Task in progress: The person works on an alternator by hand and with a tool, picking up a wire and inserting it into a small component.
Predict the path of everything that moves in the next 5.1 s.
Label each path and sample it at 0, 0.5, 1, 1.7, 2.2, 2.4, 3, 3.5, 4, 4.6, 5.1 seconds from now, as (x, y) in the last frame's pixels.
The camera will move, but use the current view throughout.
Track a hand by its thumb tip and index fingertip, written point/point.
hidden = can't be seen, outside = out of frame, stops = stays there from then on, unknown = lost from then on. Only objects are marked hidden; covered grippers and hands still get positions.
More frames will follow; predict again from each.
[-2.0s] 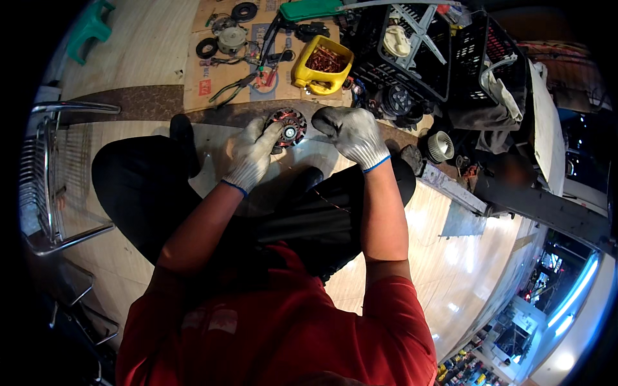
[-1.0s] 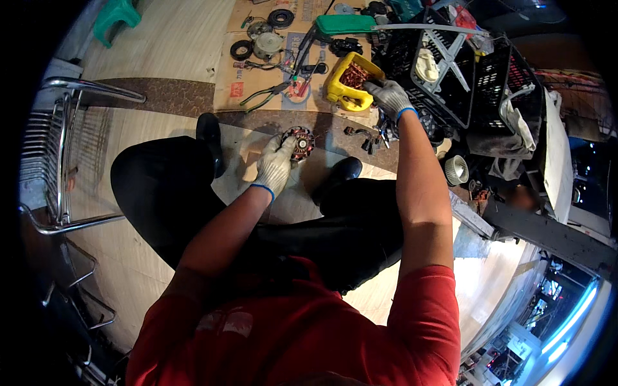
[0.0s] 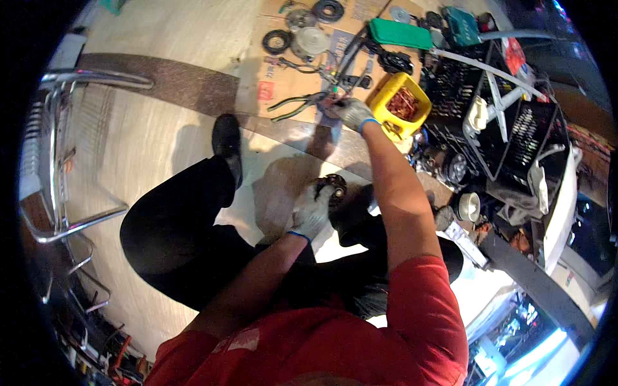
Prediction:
round alternator stator with copper windings: (332, 188) (329, 187) (332, 187) (351, 183) (360, 192) (362, 193) (362, 191) (350, 183) (324, 173) (299, 145) (314, 111)
yellow-handled pliers: hidden hidden hidden (447, 166) (387, 219) (388, 217) (384, 213) (370, 195) (345, 178) (385, 131) hidden
left hand: (327, 187)/(319, 185) (326, 184)/(318, 182) (325, 183)/(321, 178) (339, 178)/(340, 168) (340, 182)/(347, 167) (342, 183)/(348, 166) (345, 184)/(347, 168) (340, 178)/(338, 164) (317, 162)/(317, 159) (291, 139)/(293, 140) (309, 105)/(306, 110)
right hand: (328, 108)/(331, 106) (416, 125)/(421, 125) (369, 125)/(376, 117) (437, 187)/(449, 158) (383, 233)/(401, 210) (382, 231)/(400, 209) (381, 225)/(398, 203) (379, 208)/(385, 201) (353, 191)/(358, 187) (388, 144)/(392, 143) (382, 131)/(395, 130)

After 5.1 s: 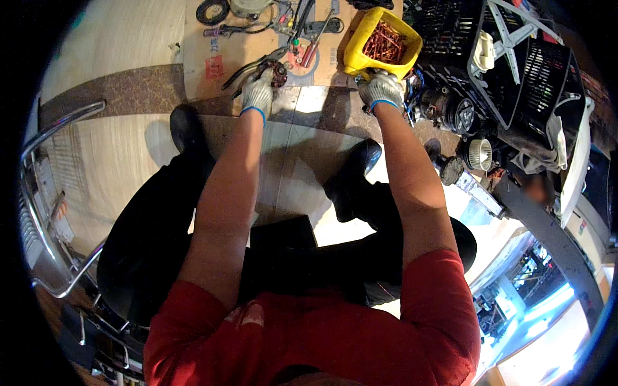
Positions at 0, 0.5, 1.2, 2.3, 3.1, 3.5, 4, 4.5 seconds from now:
round alternator stator with copper windings: (273, 73) (261, 89) stops
left hand: (267, 68)/(267, 74) (219, 58)/(213, 66) unknown
right hand: (364, 78)/(381, 74) (340, 125)/(346, 116) (456, 161)/(459, 150) (562, 109)/(518, 31) (453, 126)/(424, 69) (276, 161)/(266, 100) (235, 170)/(207, 138) (348, 110)/(318, 64)

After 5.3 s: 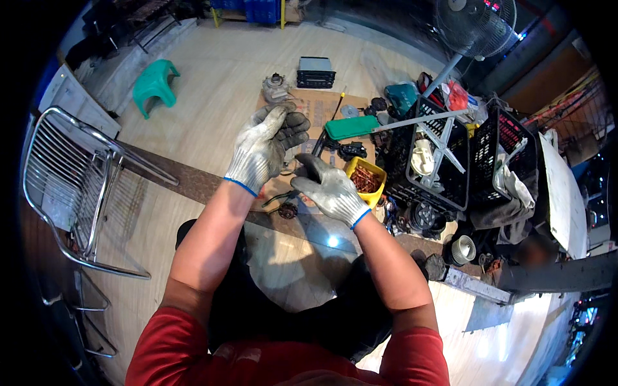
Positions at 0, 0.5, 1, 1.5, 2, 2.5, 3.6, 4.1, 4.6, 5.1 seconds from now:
thin copper wire: (287, 154) (288, 158) (320, 165) (310, 155) (310, 153) (314, 160) (302, 153) (324, 173) (316, 155) (304, 150)
left hand: (277, 110)/(289, 108) (279, 115)/(290, 115) (315, 158)/(314, 161) (308, 137)/(317, 136) (308, 134)/(320, 133) (323, 145)/(332, 143) (295, 126)/(310, 122) (321, 163)/(328, 169) (310, 137)/(323, 138) (295, 127)/(319, 134)
right hand: (296, 180)/(303, 160) (311, 174)/(305, 166) (335, 147)/(337, 147) (317, 178)/(312, 171) (321, 175)/(316, 168) (317, 178)/(311, 174) (319, 179)/(318, 176) (338, 166)/(343, 165) (324, 168)/(328, 165) (330, 193)/(319, 178)

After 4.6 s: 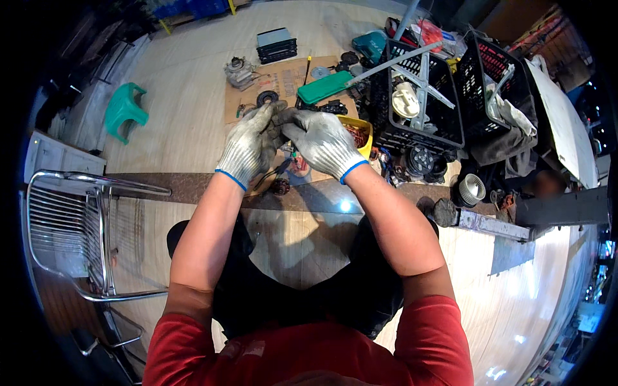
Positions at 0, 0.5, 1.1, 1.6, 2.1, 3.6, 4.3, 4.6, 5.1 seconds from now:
thin copper wire: (277, 124) (264, 122) (281, 127) (258, 120) (290, 139) (278, 128) (258, 119) (278, 123) (288, 124)
left hand: (267, 107)/(283, 105) (246, 102)/(274, 101) (271, 118)/(284, 118) (241, 100)/(265, 97) (282, 138)/(285, 138) (265, 112)/(282, 112) (238, 101)/(263, 96) (265, 113)/(284, 116) (286, 128)/(287, 124)
right hand: (285, 134)/(291, 130) (304, 158)/(289, 146) (290, 131)/(293, 125) (295, 147)/(292, 145) (299, 132)/(305, 128) (290, 130)/(294, 126) (295, 147)/(288, 145) (300, 142)/(304, 138) (299, 124)/(304, 125)

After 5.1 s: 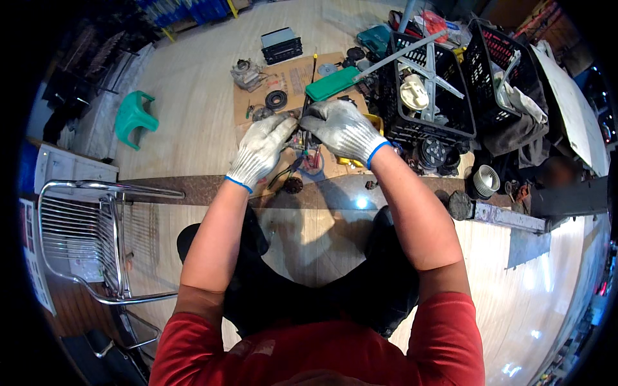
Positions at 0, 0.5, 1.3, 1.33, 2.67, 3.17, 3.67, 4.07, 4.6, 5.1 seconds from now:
thin copper wire: (295, 121) (269, 111) (298, 128) (295, 124) (287, 120) (265, 123) (288, 129) (302, 138) (297, 138) (291, 124)
left hand: (293, 125)/(294, 121) (249, 101)/(271, 92) (295, 145)/(294, 131) (293, 138)/(293, 129) (284, 122)/(287, 121) (247, 103)/(265, 98) (271, 115)/(286, 119) (299, 148)/(297, 144) (296, 143)/(291, 137) (285, 124)/(277, 131)
right hand: (304, 120)/(311, 121) (290, 136)/(291, 133) (307, 122)/(315, 120) (305, 122)/(313, 120) (298, 127)/(304, 126) (289, 147)/(284, 145) (307, 138)/(312, 137) (313, 136)/(310, 134) (318, 141)/(312, 138) (311, 126)/(306, 126)

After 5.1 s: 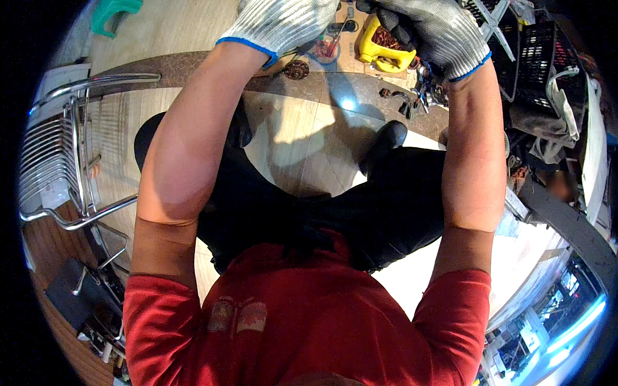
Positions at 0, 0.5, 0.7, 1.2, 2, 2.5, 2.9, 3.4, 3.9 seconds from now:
thin copper wire: outside outside outside outside outside outside outside (350, 4) outside
left hand: outside outside outside outside (332, 2)/(330, 1) outside outside (333, 12)/(332, 11) outside
right hand: outside outside outside/(359, 3) (350, 16)/(338, 14) outside (338, 10)/(336, 5) (338, 20)/(333, 10) (371, 8)/(374, 6) (340, 12)/(338, 7)

